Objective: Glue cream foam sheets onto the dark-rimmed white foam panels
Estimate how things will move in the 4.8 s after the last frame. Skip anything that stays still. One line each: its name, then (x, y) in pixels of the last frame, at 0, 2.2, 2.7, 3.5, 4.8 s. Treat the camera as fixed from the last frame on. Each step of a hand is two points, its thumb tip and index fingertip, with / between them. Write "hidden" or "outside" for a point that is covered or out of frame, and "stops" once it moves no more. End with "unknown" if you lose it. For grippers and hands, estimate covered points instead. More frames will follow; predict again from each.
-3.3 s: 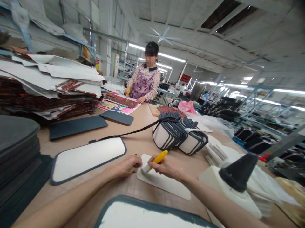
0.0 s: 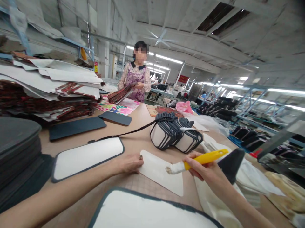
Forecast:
yellow-handled glue brush: (196, 161) outside outside outside hidden
cream foam sheet: (161, 172) outside (146, 205) (161, 215) (146, 185)
left hand: (138, 174)/(139, 169) outside outside/(114, 206) outside unknown
right hand: (186, 157)/(185, 164) outside outside outside unknown

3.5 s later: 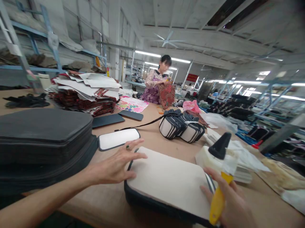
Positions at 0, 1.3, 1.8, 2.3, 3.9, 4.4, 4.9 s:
yellow-handled glue brush: (222, 189) hidden hidden hidden hidden hidden (208, 164)
cream foam sheet: (169, 181) (157, 165) stops
dark-rimmed white foam panel: (119, 139) (119, 139) (119, 139) (119, 139) (119, 139) (116, 131) (108, 64)

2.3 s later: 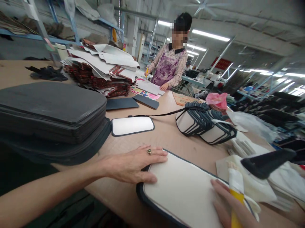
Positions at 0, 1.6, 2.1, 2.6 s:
dark-rimmed white foam panel: (133, 125) (132, 126) (131, 118) (134, 22)
left hand: (156, 179)/(169, 160) (127, 123)/(124, 116) (130, 113)/(132, 107) outside

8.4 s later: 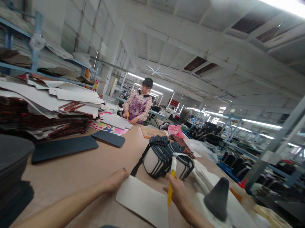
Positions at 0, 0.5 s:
yellow-handled glue brush: (172, 181) (164, 146)
black strap: (137, 166) (132, 163)
left hand: (123, 184)/(128, 180) (113, 165)/(114, 168)
right hand: (169, 187)/(165, 179) (156, 153)/(160, 144)

